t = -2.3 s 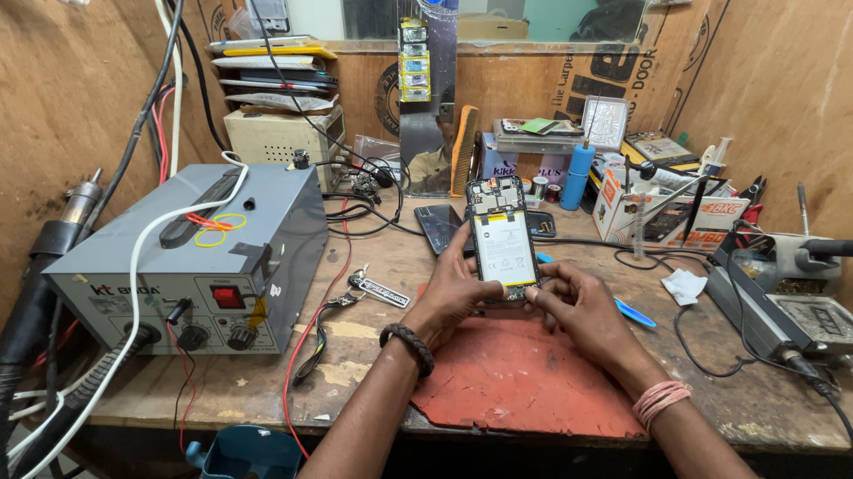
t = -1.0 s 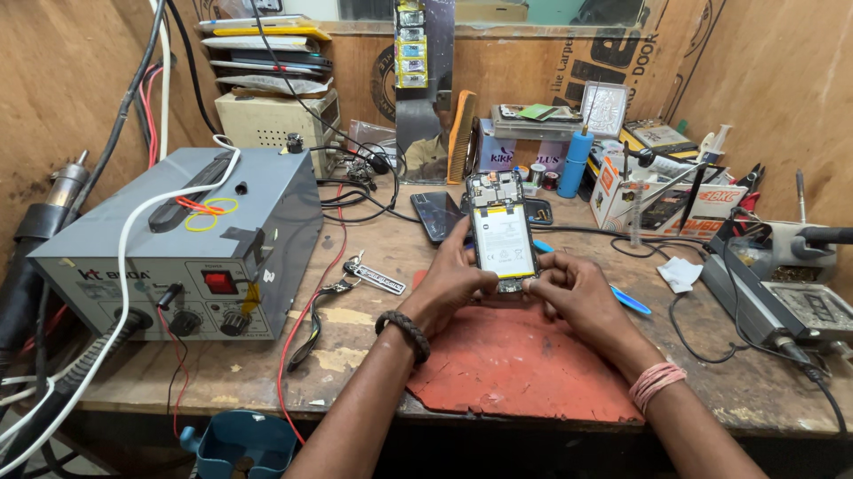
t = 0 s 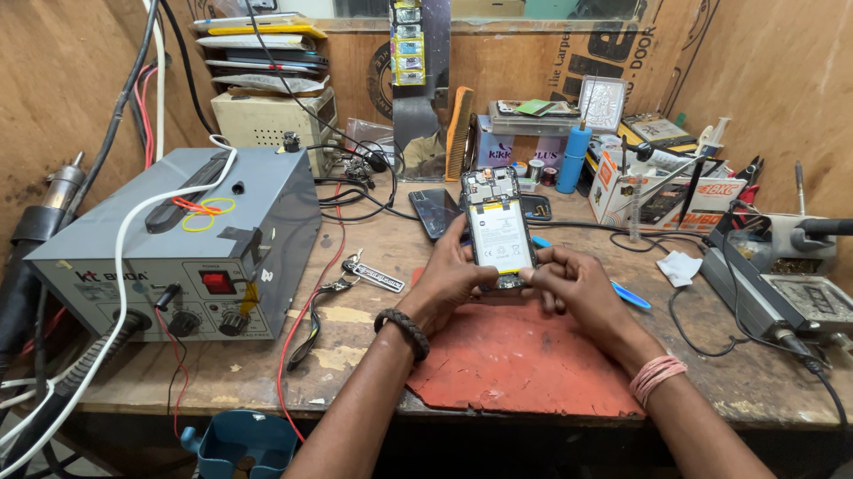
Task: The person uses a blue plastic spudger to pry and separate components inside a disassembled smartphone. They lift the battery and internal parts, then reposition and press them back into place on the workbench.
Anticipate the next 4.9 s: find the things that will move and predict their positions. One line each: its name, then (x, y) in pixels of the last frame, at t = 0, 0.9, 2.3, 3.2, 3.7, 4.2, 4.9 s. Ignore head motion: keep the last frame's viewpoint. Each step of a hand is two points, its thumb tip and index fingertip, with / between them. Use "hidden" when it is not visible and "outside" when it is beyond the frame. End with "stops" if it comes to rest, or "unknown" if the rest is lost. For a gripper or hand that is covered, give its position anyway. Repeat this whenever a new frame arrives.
right hand: (526, 273)/(526, 268) (525, 277)/(528, 273) (526, 283)/(525, 271) (558, 251)/(533, 255) (541, 259)/(540, 264) (549, 246)/(551, 277) (542, 258)/(536, 261)

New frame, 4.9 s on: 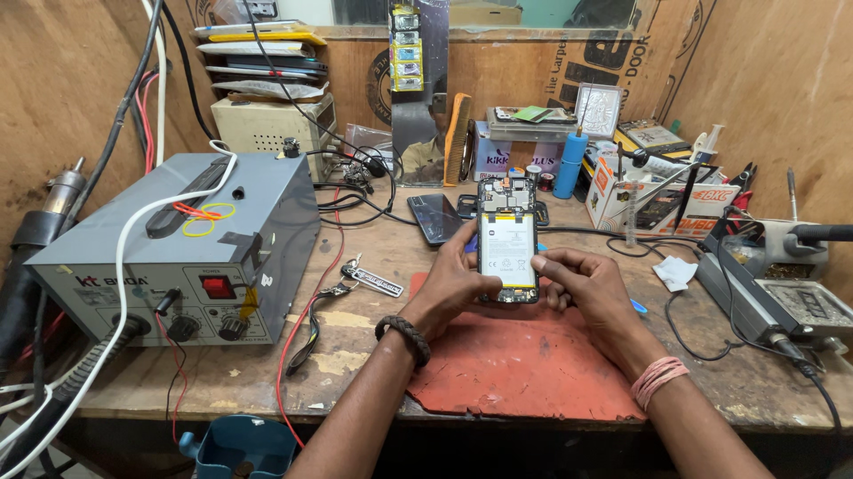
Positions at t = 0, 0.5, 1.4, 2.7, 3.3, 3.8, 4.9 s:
right hand: (539, 263)/(533, 266) (532, 277)/(528, 257) (528, 286)/(524, 263) (545, 254)/(529, 270) (531, 277)/(526, 267) (529, 285)/(523, 265) (528, 295)/(524, 269)

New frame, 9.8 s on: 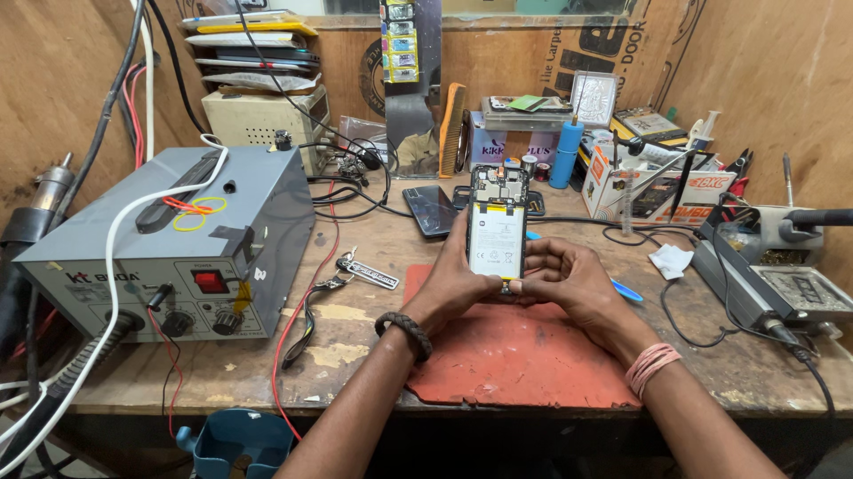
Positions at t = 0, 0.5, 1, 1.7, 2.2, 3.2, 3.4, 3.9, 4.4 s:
left hand: (508, 282)/(483, 202) (500, 281)/(480, 207) (505, 289)/(488, 207) (495, 282)/(477, 213) (493, 282)/(475, 212) (509, 292)/(483, 210) (507, 290)/(486, 217) stops
right hand: (518, 286)/(517, 257) (526, 267)/(520, 251) (539, 239)/(526, 261) (522, 269)/(517, 255) (518, 279)/(513, 253) stops

